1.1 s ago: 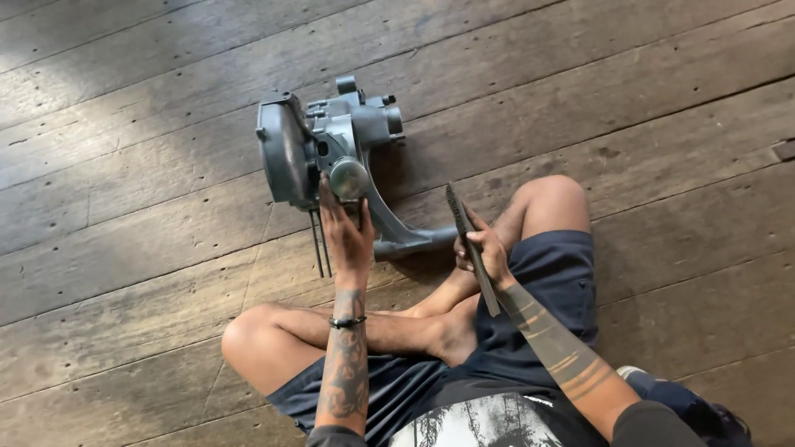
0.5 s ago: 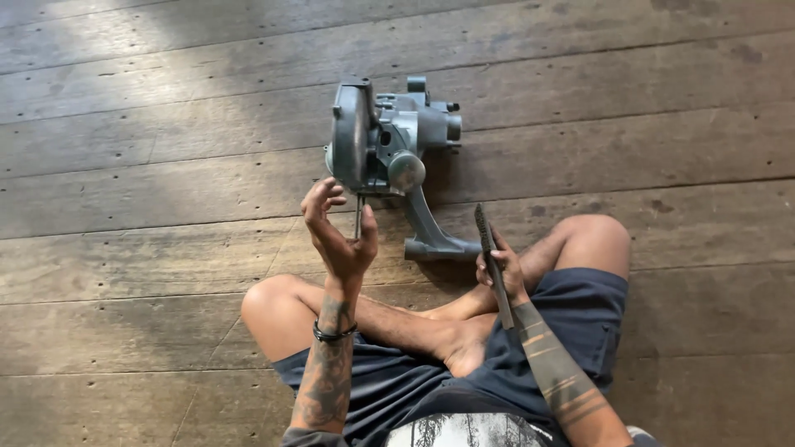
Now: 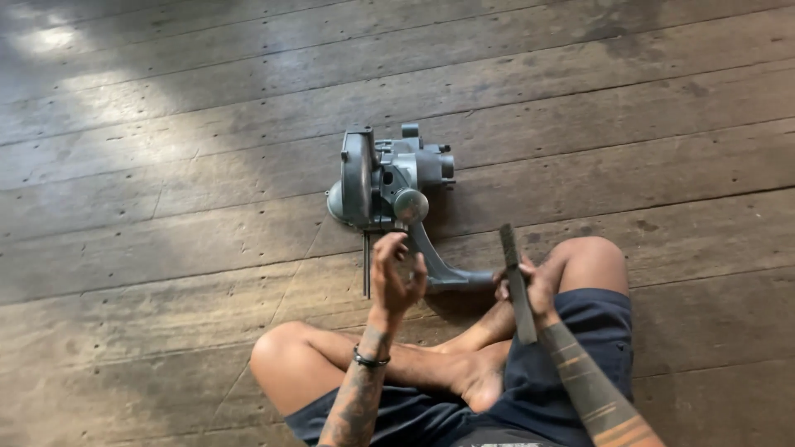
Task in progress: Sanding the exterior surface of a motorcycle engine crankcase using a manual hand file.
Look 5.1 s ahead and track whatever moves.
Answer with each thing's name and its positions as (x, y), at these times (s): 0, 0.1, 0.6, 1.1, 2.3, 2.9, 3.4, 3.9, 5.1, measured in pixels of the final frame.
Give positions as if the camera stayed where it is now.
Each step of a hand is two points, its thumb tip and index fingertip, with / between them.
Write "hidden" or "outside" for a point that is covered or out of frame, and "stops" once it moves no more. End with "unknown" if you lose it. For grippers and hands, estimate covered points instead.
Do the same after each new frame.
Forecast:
long dark hand file / wire brush: (517, 283) (527, 264) (515, 212) (509, 261) (495, 264) (496, 263) (499, 268) (443, 258) (482, 265)
left hand: (420, 252)/(400, 233) (430, 260)/(416, 243) (417, 264)/(394, 242) (336, 176)/(309, 133) (337, 126)/(311, 84) (349, 157)/(300, 121) (432, 247)/(389, 215) (429, 243)/(394, 210) (382, 149)/(323, 100)
right hand: (524, 262)/(507, 248) (533, 246)/(526, 220) (496, 221)/(523, 158) (499, 248)/(498, 237) (486, 255)/(484, 246) (487, 253)/(484, 244) (501, 249)/(496, 233) (446, 283)/(446, 241) (482, 264)/(494, 226)

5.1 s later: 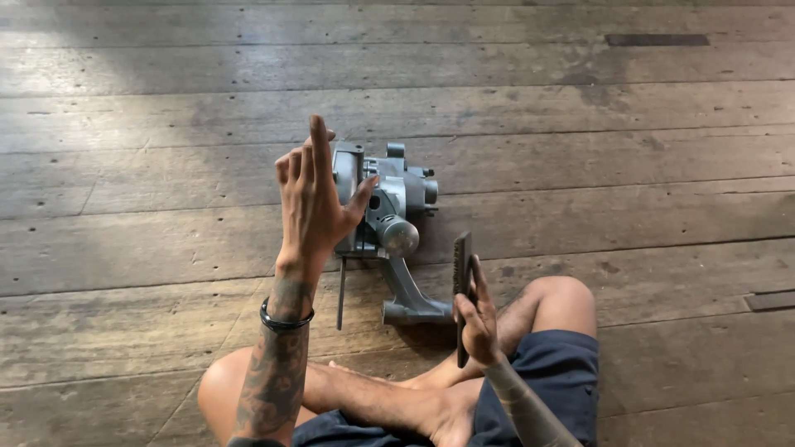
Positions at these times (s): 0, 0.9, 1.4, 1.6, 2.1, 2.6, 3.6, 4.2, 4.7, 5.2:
long dark hand file / wire brush: (462, 298) (521, 263) (605, 146) (570, 158) (429, 260) (430, 273) (431, 266) (419, 250) stops
left hand: (377, 174)/(322, 117) (403, 240)/(377, 200) (467, 261)/(453, 227) (444, 297)/(436, 266) (405, 263)/(364, 233) (406, 263)/(378, 227) (406, 245)/(381, 215) (409, 249)/(386, 216) stops
right hand: (463, 297)/(477, 259) (517, 251)/(513, 240) (577, 172)/(610, 95) (555, 188)/(574, 123) (424, 273)/(432, 220) (426, 295)/(427, 249) (430, 285)/(430, 237) (419, 270)/(419, 224) (418, 272)/(421, 227) (422, 270)/(424, 221)

